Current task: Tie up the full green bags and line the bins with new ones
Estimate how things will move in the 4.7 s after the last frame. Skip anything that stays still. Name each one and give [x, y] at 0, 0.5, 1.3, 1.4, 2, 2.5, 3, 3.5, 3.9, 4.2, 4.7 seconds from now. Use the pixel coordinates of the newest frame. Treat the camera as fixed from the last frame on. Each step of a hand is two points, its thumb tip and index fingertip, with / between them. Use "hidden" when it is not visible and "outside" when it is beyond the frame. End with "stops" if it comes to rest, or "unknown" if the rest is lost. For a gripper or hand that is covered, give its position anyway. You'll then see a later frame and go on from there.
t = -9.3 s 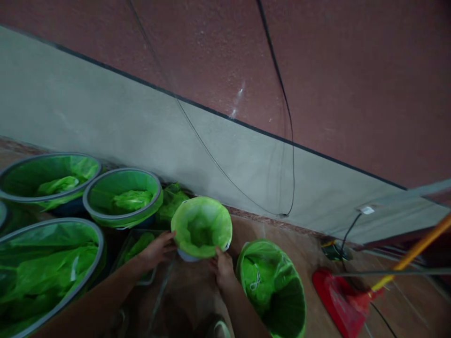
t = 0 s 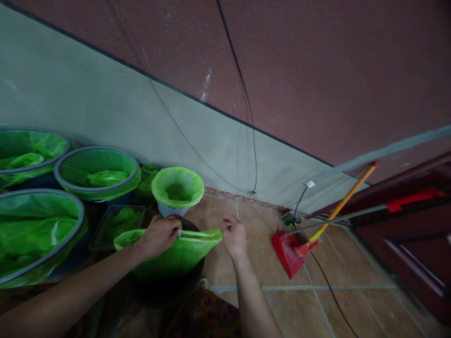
green bag with white drawstrings: [172, 254] [169, 252] [168, 253] [165, 250] [156, 256] [155, 253] [164, 252] [163, 252] [155, 253] stops
left hand: [177, 231]/[179, 236] [180, 226]/[181, 230] [184, 203]/[183, 205] [184, 200]/[184, 204] [174, 195]/[174, 197] [186, 202]/[184, 203] [173, 193]/[169, 191] [177, 198]/[176, 192] [190, 207]/[188, 203] [188, 204]/[186, 200] [168, 185]/[168, 182]
right hand: [222, 222]/[221, 218] [197, 231]/[197, 216] [183, 233]/[197, 207] [172, 241]/[189, 208] [168, 235]/[164, 238] [167, 231]/[172, 224] [190, 216]/[185, 222] [185, 219]/[184, 218] [173, 228]/[176, 222] [175, 224]/[171, 229] [182, 219]/[184, 223]

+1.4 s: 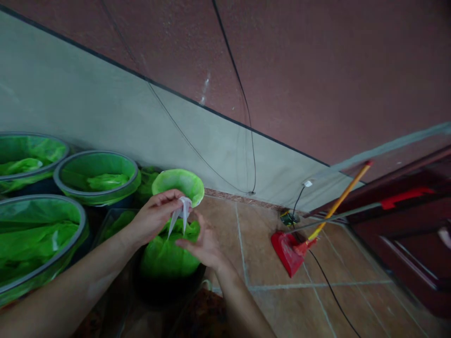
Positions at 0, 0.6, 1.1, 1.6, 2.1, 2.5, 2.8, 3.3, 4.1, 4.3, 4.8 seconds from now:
green bag with white drawstrings: [171, 253] [161, 258] [161, 256] [169, 254] [168, 255] [160, 256] [160, 256] [162, 258] [171, 259] [173, 257] [178, 262]
left hand: [188, 203]/[188, 206] [179, 198]/[179, 201] [191, 205]/[189, 206] [177, 197]/[173, 194] [182, 201]/[180, 195] [194, 209]/[192, 206] [192, 206]/[190, 203] [173, 188]/[172, 186] [199, 232]/[201, 236] [198, 222]/[194, 232] [203, 243]/[198, 253]
right hand: [176, 243]/[192, 211] [171, 238]/[168, 241] [171, 233]/[175, 227] [192, 218]/[187, 224] [189, 221]/[187, 220] [177, 230]/[179, 224] [179, 226]/[175, 231] [186, 221]/[187, 225] [203, 215]/[199, 219] [217, 209]/[214, 209] [216, 205]/[208, 201]

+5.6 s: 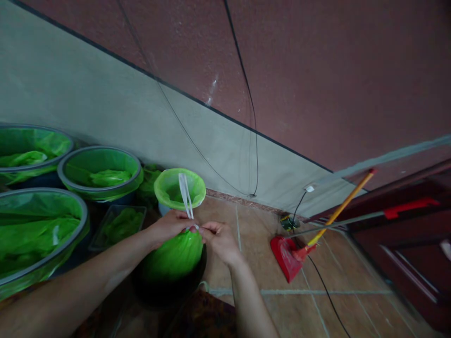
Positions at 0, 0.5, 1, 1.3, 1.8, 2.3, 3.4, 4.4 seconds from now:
left hand: [199, 223]/[197, 231] [193, 227]/[198, 233] [198, 225]/[205, 226] [202, 222]/[204, 225] [189, 218]/[188, 224] [194, 210]/[190, 218] [202, 225]/[196, 231] [197, 222]/[201, 223]
right hand: [197, 230]/[197, 237] [197, 227]/[193, 228] [198, 228]/[197, 226] [209, 226]/[206, 225] [205, 220]/[208, 232] [204, 226]/[206, 228] [196, 228]/[193, 223] [196, 227]/[194, 231]

